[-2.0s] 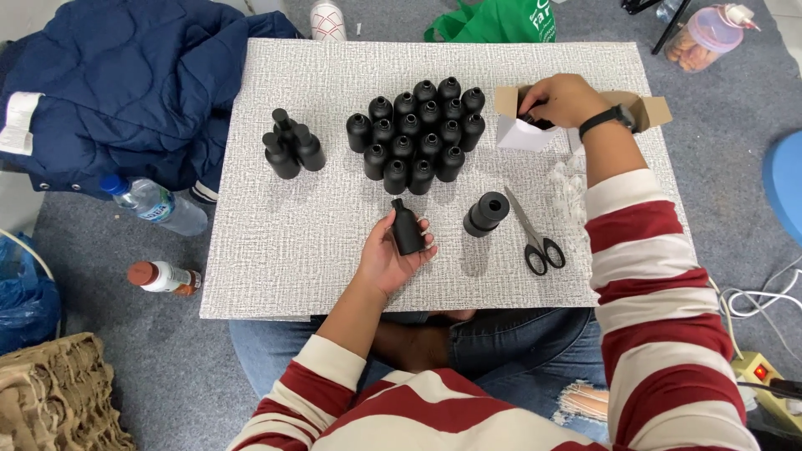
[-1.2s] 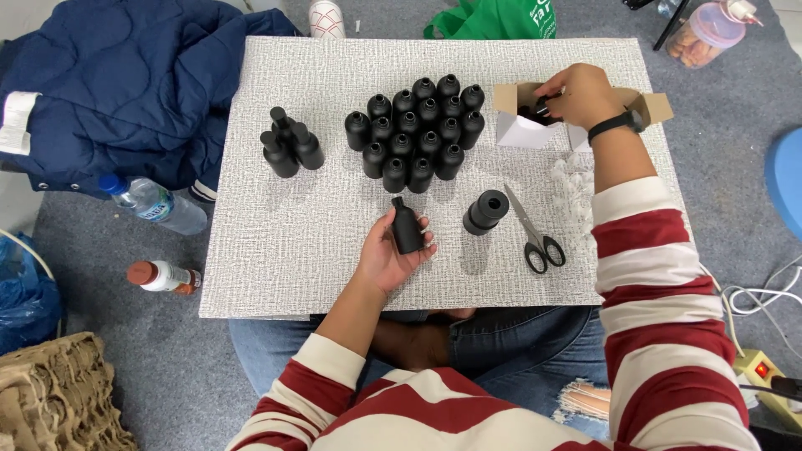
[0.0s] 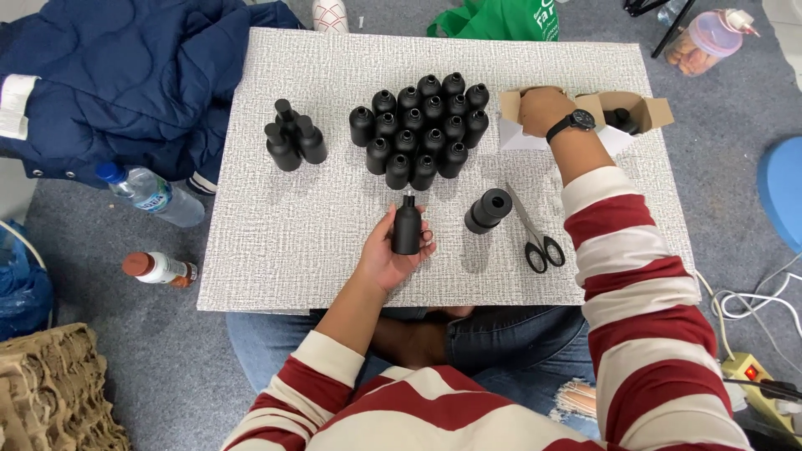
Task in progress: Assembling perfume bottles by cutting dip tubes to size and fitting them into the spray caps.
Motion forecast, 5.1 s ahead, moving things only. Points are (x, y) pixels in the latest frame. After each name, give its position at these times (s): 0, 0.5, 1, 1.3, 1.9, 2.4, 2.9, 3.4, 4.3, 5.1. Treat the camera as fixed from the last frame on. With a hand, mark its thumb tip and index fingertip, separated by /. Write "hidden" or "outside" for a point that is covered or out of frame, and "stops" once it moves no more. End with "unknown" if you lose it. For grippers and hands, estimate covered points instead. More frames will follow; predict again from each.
matte black perfume bottle: (406, 228) (406, 228) (406, 227) (405, 226) (407, 226) (424, 215) (436, 225) (412, 220) (404, 228) (433, 239)
glossy black spray cap: hidden hidden hidden hidden (556, 98) (524, 177) (491, 219) (486, 204) (467, 207) (460, 215)
small black spray nozzle button: hidden hidden hidden hidden hidden hidden hidden (491, 233) (455, 227) hidden
left hand: (389, 203)/(420, 206) (388, 202)/(418, 207) (389, 204)/(418, 208) (389, 204)/(417, 205) (391, 202)/(420, 206) (450, 219)/(437, 195) (475, 224)/(453, 205) (429, 203)/(423, 203) (426, 213)/(408, 208) (453, 242)/(442, 220)
right hand: (529, 121)/(532, 122) (525, 119)/(529, 120) (530, 116)/(525, 113) (545, 117)/(538, 104) (566, 104)/(546, 92) (508, 181)/(530, 160) (476, 216)/(488, 204) (490, 204)/(487, 184) (487, 202)/(458, 195) (478, 212)/(450, 208)

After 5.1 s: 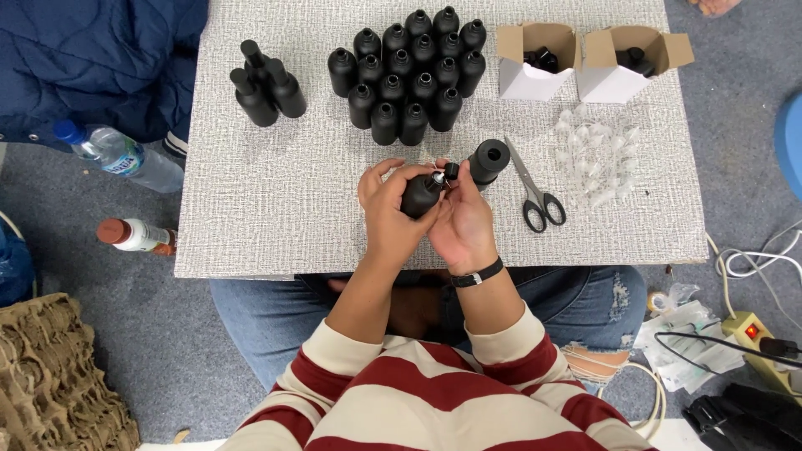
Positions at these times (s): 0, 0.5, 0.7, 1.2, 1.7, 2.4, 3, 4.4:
matte black perfume bottle: (421, 195) (384, 182) (394, 177) (400, 186) (396, 184) (393, 182) (395, 183) (412, 205)
glossy black spray cap: (451, 170) hidden hidden hidden hidden hidden hidden (485, 179)
small black spray nozzle button: hidden hidden hidden hidden hidden (532, 132) (537, 158) (537, 158)
left hand: (443, 198)/(430, 174) (421, 178)/(394, 161) (418, 177)/(401, 158) (409, 175)/(414, 161) (403, 173)/(409, 160) (401, 168)/(406, 161) (388, 162)/(390, 165) (431, 224)/(413, 176)
right hand: (470, 167)/(440, 162) (514, 134)/(476, 142) (562, 43)/(553, 60) outside/(573, 19) (560, 74)/(549, 62) (534, 112)/(517, 102) (604, 132)/(600, 119) (497, 191)/(495, 164)

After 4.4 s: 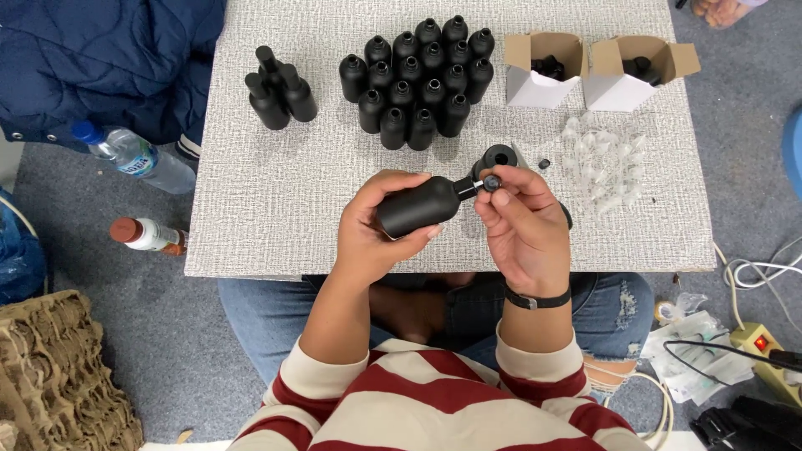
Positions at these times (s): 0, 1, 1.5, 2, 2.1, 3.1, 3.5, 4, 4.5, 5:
matte black perfume bottle: (420, 207) (423, 212) (427, 209) (421, 222) (428, 226) (423, 224) (426, 226) (430, 232) (420, 227) (406, 237)
glossy black spray cap: (491, 183) (482, 186) (477, 173) (470, 194) (473, 196) (467, 197) (466, 197) (481, 211) (476, 213) (461, 248)
left hand: (438, 226)/(421, 178) (441, 230)/(427, 190) (440, 217)/(424, 193) (416, 218)/(421, 214) (416, 213)/(428, 218) (411, 200)/(440, 211) (415, 204)/(439, 217) (422, 209)/(433, 219) (430, 239)/(427, 217) (419, 259)/(414, 225)
right hand: (504, 195)/(501, 168) (496, 185)/(489, 172) (497, 181)/(484, 166) (477, 199)/(475, 191) (478, 203)/(480, 196) (471, 204)/(472, 211) (483, 199)/(480, 215) (485, 219)/(494, 208) (479, 214)/(481, 206) (459, 252)/(457, 233)

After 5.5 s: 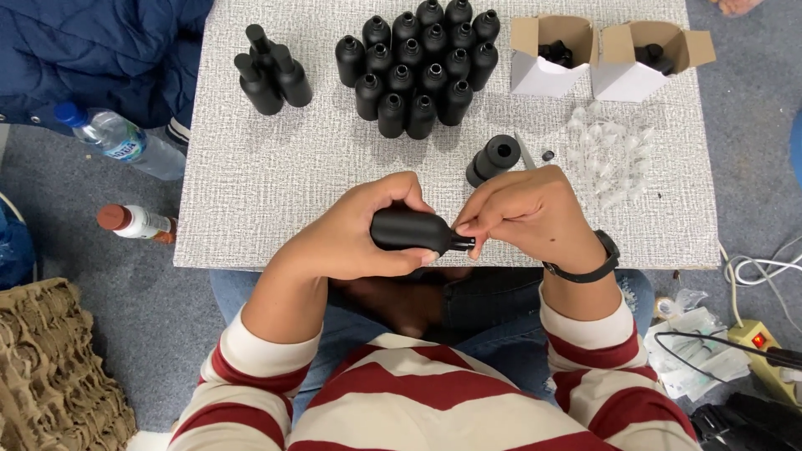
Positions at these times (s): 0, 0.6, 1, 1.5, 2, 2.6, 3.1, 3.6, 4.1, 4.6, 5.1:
matte black perfume bottle: (412, 232) (427, 189) (481, 186) (471, 212) (465, 216) (466, 226) (458, 224) (462, 225) (456, 223) stops
glossy black spray cap: (466, 242) (483, 162) (512, 147) (469, 168) (458, 170) (463, 174) (456, 174) stops
left hand: (425, 257)/(422, 218) (439, 198)/(434, 172) (469, 182)/(432, 154) (463, 170)/(472, 159) (452, 173)/(461, 160) (455, 169)/(476, 159) (448, 172)/(459, 161) (456, 180)/(460, 166) (446, 172)/(456, 165) stops
right hand: (462, 232)/(479, 246) (491, 189)/(484, 151) (479, 192)/(479, 154) (470, 215)/(471, 174) (460, 227)/(456, 185) (501, 210)/(454, 193) (475, 227)/(455, 190) (470, 229)/(461, 187) (499, 210)/(458, 191) (460, 236)/(453, 199) (477, 220)/(448, 207)

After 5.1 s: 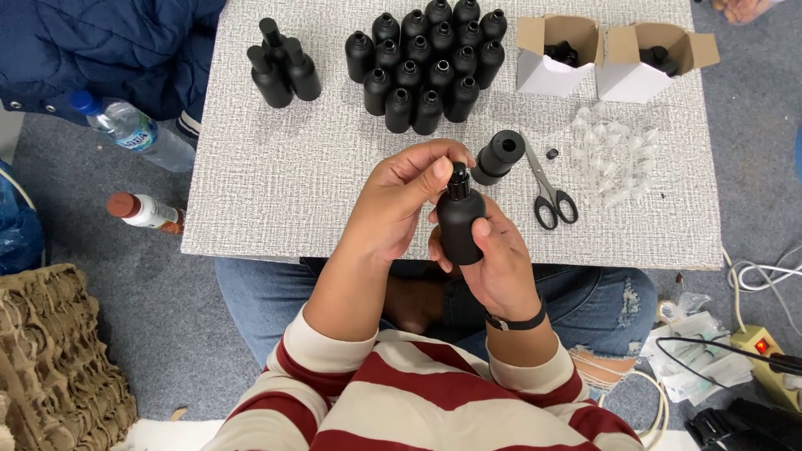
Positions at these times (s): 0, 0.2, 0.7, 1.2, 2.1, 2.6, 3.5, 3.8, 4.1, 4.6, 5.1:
right hand: (482, 218)/(454, 204) (483, 215)/(452, 206) (470, 229)/(470, 199) (486, 215)/(456, 202) (475, 225)/(464, 196) (495, 211)/(444, 207) (500, 211)/(439, 209) (500, 202)/(435, 213) (479, 234)/(450, 200) (500, 208)/(433, 209) (495, 199)/(445, 211)

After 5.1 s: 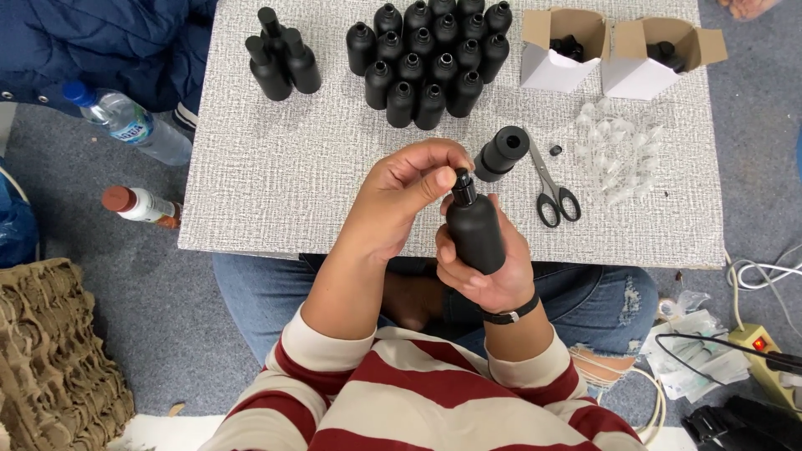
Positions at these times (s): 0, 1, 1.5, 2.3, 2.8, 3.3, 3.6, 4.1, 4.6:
matte black perfume bottle: (474, 231) (470, 231) (464, 230) (469, 188) (449, 170) (420, 173) (433, 171) (434, 178) (438, 181)
glossy black spray cap: (462, 179) (462, 181) (461, 176) (472, 145) (454, 118) (421, 124) (437, 167) (438, 171) (441, 175)
left hand: (457, 175)/(468, 169) (453, 175)/(464, 162) (452, 177)/(465, 165) (445, 175)/(460, 153) (435, 164)/(436, 137) (432, 164)/(430, 149) (455, 189)/(447, 151) (450, 190)/(447, 162) (452, 193)/(449, 165)
right hand: (497, 197)/(446, 209) (492, 198)/(441, 217) (488, 198)/(436, 210) (442, 223)/(481, 164) (436, 211)/(475, 156) (438, 218)/(431, 194) (504, 184)/(510, 156) (745, 28)/(755, 8) (659, 75)/(651, 58)

